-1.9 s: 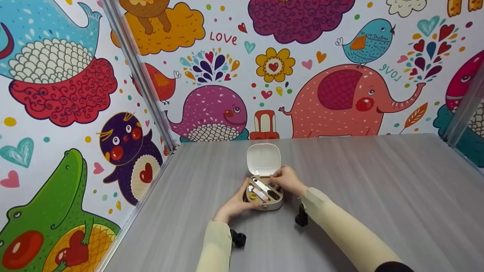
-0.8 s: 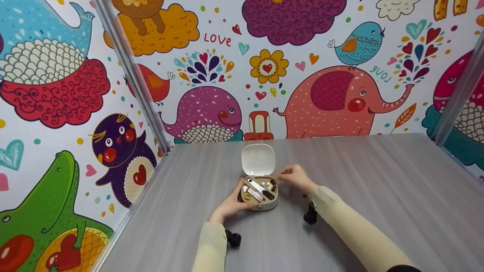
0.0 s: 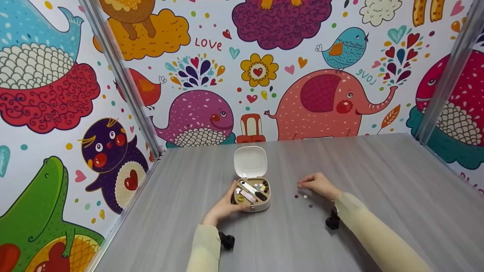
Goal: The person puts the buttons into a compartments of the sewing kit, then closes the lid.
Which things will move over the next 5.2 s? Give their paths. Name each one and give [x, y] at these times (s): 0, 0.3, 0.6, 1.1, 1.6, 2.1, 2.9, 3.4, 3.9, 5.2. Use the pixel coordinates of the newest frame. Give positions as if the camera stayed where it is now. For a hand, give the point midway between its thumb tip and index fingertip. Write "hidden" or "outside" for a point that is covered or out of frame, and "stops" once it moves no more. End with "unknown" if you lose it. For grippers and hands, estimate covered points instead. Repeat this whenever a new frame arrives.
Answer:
small white button: [305, 196] [305, 196] [305, 196] [305, 196] [307, 196] [307, 190] [307, 175] [304, 177] [288, 182] [261, 179]
right hand: [298, 188] [304, 195] [304, 198] [305, 199] [307, 200] [307, 193] [307, 178] [304, 181] [290, 187] [262, 184]

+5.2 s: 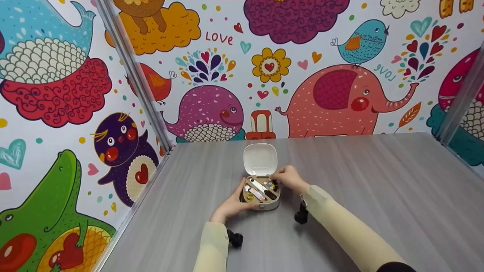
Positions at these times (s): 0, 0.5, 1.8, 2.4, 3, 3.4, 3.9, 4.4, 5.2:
right hand: [271, 183] [268, 183] [274, 181] [299, 187] [305, 197] [304, 198] [305, 200] [307, 200] [308, 194]

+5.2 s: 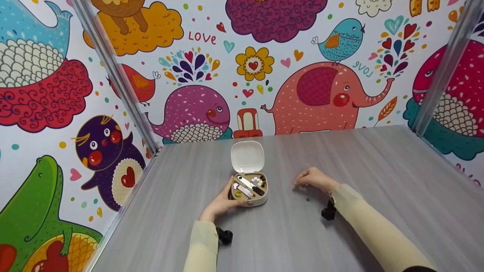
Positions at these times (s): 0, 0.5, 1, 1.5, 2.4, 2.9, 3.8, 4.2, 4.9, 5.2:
small red button: [295, 184] [296, 176] [298, 168] [298, 164] [286, 169] [275, 170] [263, 172] [259, 173] [257, 175] hidden
right hand: [295, 188] [297, 181] [298, 173] [297, 168] [286, 173] [275, 174] [265, 175] [261, 177] stops

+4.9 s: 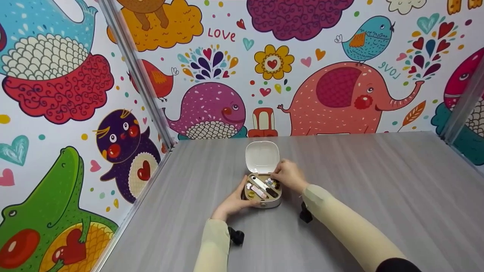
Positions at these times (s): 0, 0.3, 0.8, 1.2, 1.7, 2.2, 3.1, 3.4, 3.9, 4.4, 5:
small purple button: [323, 205] [323, 205] [323, 205] [323, 205] [323, 205] [323, 205] [325, 205] [324, 202] [323, 193] [317, 186] [301, 180]
right hand: [272, 181] [272, 179] [289, 180] [309, 188] [319, 202] [322, 208] [324, 208] [323, 204] [323, 196] [316, 189] [301, 182]

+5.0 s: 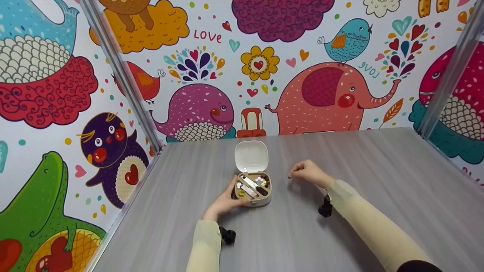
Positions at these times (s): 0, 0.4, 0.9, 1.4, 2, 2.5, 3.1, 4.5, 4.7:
small purple button: [290, 177] [279, 174] [267, 171] [259, 173] [256, 176] [255, 177] hidden hidden hidden
left hand: [242, 191] [242, 191] [242, 191] [242, 191] [242, 191] [242, 190] [242, 191] [235, 160] [238, 158]
right hand: [289, 179] [278, 176] [267, 176] [259, 176] [256, 179] [256, 179] [269, 177] [263, 187] [264, 187]

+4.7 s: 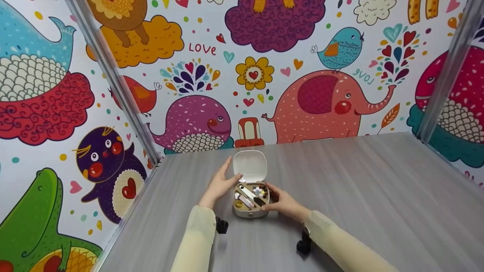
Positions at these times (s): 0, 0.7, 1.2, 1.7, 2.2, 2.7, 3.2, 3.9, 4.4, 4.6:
white hinged sewing kit lid: [250, 166] [250, 166] [250, 166] [251, 166] [252, 166] [252, 167] [251, 167] [251, 170] [252, 177] [253, 181]
left hand: [235, 169] [241, 164] [242, 162] [244, 160] [244, 160] [244, 162] [243, 164] [242, 164] [244, 174] [246, 181]

